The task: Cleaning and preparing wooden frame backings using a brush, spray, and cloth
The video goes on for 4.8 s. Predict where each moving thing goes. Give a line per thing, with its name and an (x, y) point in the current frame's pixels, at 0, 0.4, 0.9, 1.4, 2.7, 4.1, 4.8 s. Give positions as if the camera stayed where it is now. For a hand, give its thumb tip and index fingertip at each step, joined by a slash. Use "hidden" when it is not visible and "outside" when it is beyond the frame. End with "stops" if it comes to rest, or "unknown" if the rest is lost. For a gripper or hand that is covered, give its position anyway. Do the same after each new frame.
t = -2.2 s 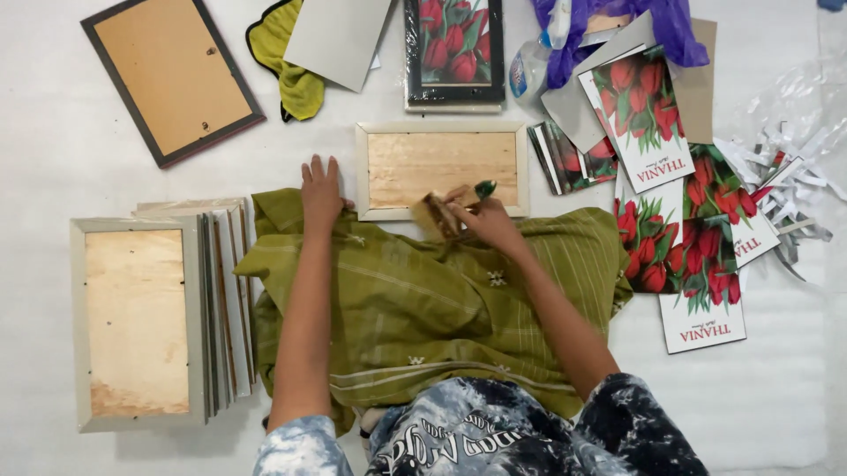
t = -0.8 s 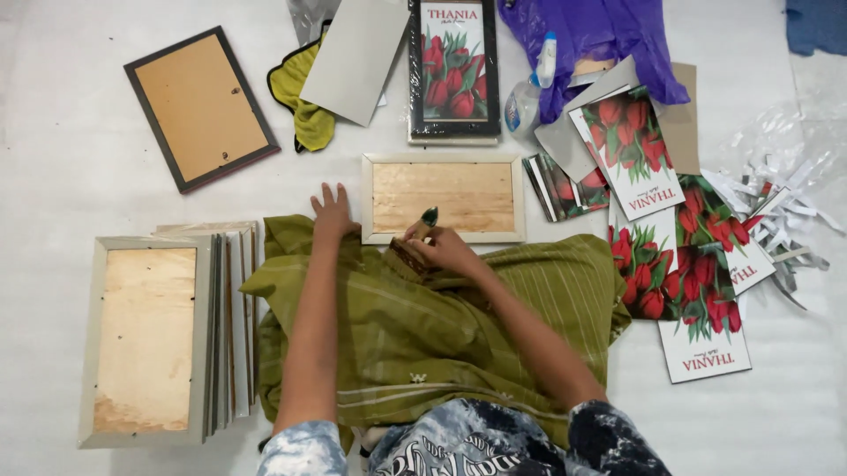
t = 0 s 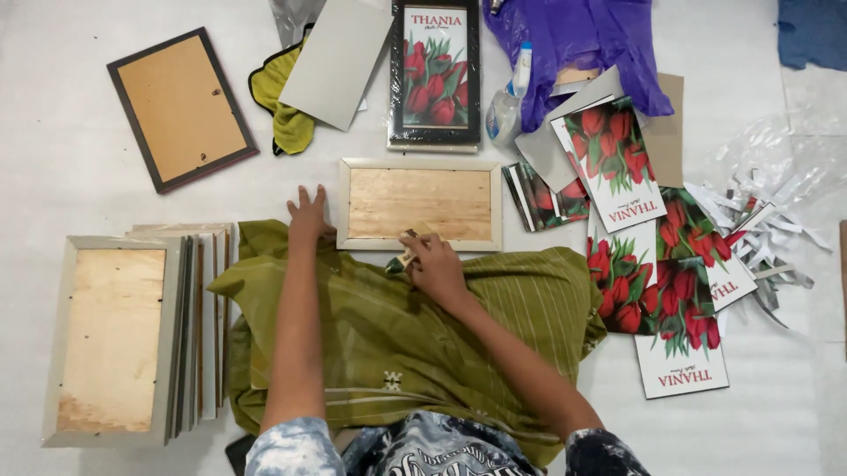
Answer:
wooden paintbrush with green-tipped handle: (409, 250) (464, 209) (383, 237) (361, 254) (386, 189) (437, 225) (465, 226)
left hand: (334, 234)/(320, 188) (335, 236)/(321, 190) (344, 233)/(329, 189) (344, 230)/(329, 184) (349, 234)/(335, 188) (348, 226)/(335, 181) (350, 226)/(336, 180)
right hand: (413, 267)/(403, 240) (455, 216)/(451, 204) (373, 251)/(380, 251) (381, 257)/(360, 239) (389, 197)/(381, 178) (423, 234)/(432, 243) (457, 234)/(466, 244)

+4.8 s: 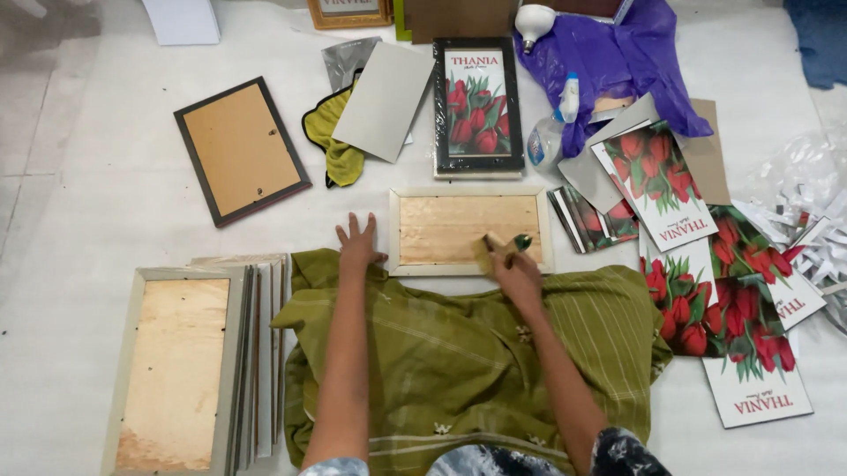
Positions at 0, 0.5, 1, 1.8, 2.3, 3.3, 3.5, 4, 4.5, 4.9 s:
wooden paintbrush with green-tipped handle: (499, 249) (457, 270) (506, 245) (476, 249) (513, 223) (536, 212) (501, 228) (544, 218) (473, 235) (531, 213)
right hand: (492, 256)/(501, 267) (445, 284)/(461, 292) (493, 248)/(500, 255) (468, 257)/(486, 263) (508, 227)/(515, 236) (532, 218)/(536, 205) (495, 237)/(502, 232) (532, 226)/(539, 237) (460, 243)/(477, 257) (513, 213)/(519, 226)

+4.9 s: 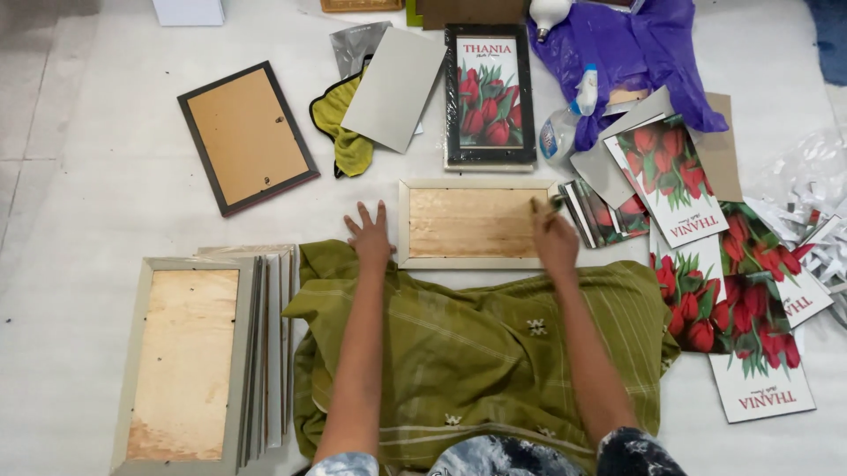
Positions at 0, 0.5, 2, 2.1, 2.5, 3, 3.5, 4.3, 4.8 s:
wooden paintbrush with green-tipped handle: (545, 210) (538, 207) (510, 221) (534, 214) (482, 227) (530, 219) (472, 233) (452, 211) (465, 206)
left hand: (392, 249)/(381, 204) (390, 250)/(379, 204) (389, 236)/(377, 218) (389, 232)/(379, 232) (387, 237)/(377, 240) (387, 249)/(380, 243) (380, 246)/(375, 250) (387, 249)/(380, 252) (391, 252)/(384, 255)
right hand: (527, 210)/(532, 224) (529, 212)/(536, 227) (491, 234)/(507, 235) (523, 223)/(536, 224) (481, 235)/(486, 215) (518, 226)/(531, 236) (470, 244)/(474, 229) (448, 223)/(453, 215) (450, 213)/(469, 217)

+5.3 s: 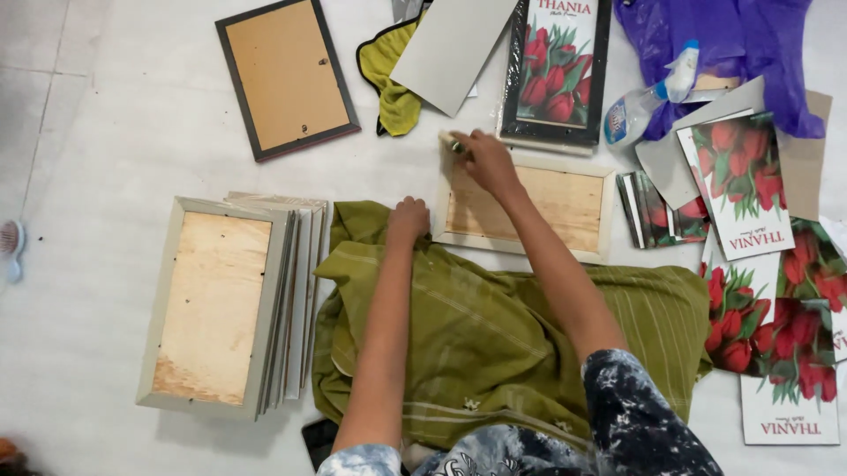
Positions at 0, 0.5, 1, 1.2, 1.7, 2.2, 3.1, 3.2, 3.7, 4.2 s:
wooden paintbrush with green-tipped handle: (457, 145) (472, 211) (562, 224) (493, 241) (652, 230) (613, 197) (585, 187) (548, 193) (585, 182) (548, 198)
right hand: (467, 162)/(452, 135) (463, 217)/(480, 226) (541, 219)/(556, 226) (475, 249)/(487, 261) (634, 231)/(640, 242) (598, 197)/(605, 208) (584, 195)/(590, 168) (551, 201)/(545, 178) (595, 192)/(603, 172) (538, 203)/(536, 208)

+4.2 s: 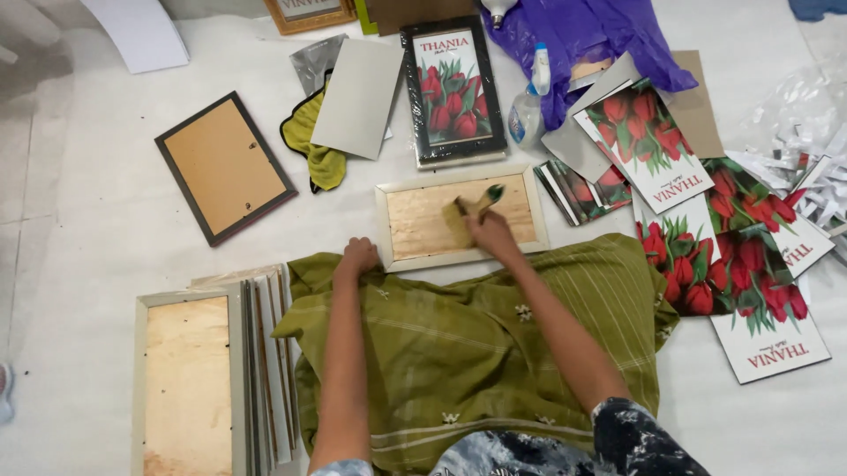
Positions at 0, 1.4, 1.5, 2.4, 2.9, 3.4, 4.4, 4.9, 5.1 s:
wooden paintbrush with green-tipped handle: (471, 212) (505, 205) (528, 177) (494, 203) (473, 231) (464, 241) (470, 235) (457, 205) (459, 245)
right hand: (462, 218)/(466, 223) (492, 218)/(508, 223) (508, 182)/(514, 176) (499, 214)/(492, 179) (459, 246)/(473, 249) (457, 246)/(444, 231) (477, 248)/(469, 242) (466, 212)/(442, 192) (469, 261)/(443, 240)

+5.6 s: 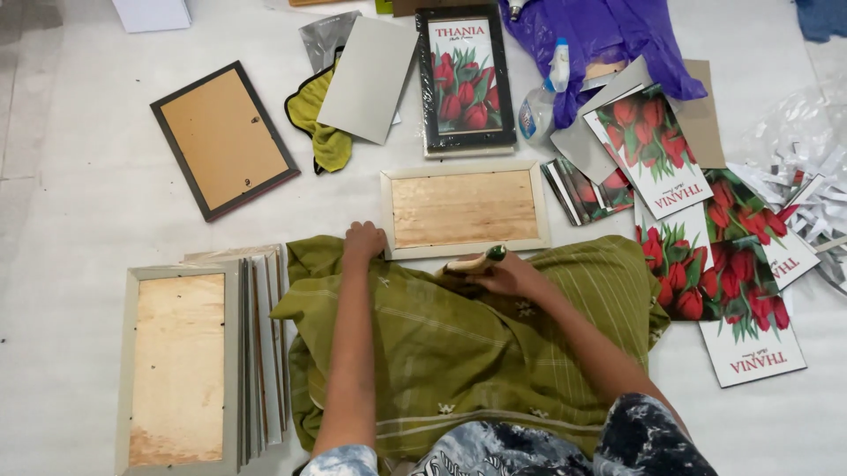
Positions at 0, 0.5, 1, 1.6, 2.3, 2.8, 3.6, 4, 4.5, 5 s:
wooden paintbrush with green-tipped handle: (471, 264) (465, 263) (440, 223) (395, 188) (474, 218) (566, 218) (541, 186) (550, 158) (474, 185) (410, 152)
right hand: (470, 280)/(456, 267) (467, 274)/(456, 260) (423, 232)/(428, 193) (378, 202)/(399, 215) (437, 223)/(458, 217) (547, 224)/(557, 202) (527, 191)/(536, 160) (542, 157)/(548, 160) (464, 192)/(474, 194) (395, 163)/(398, 155)

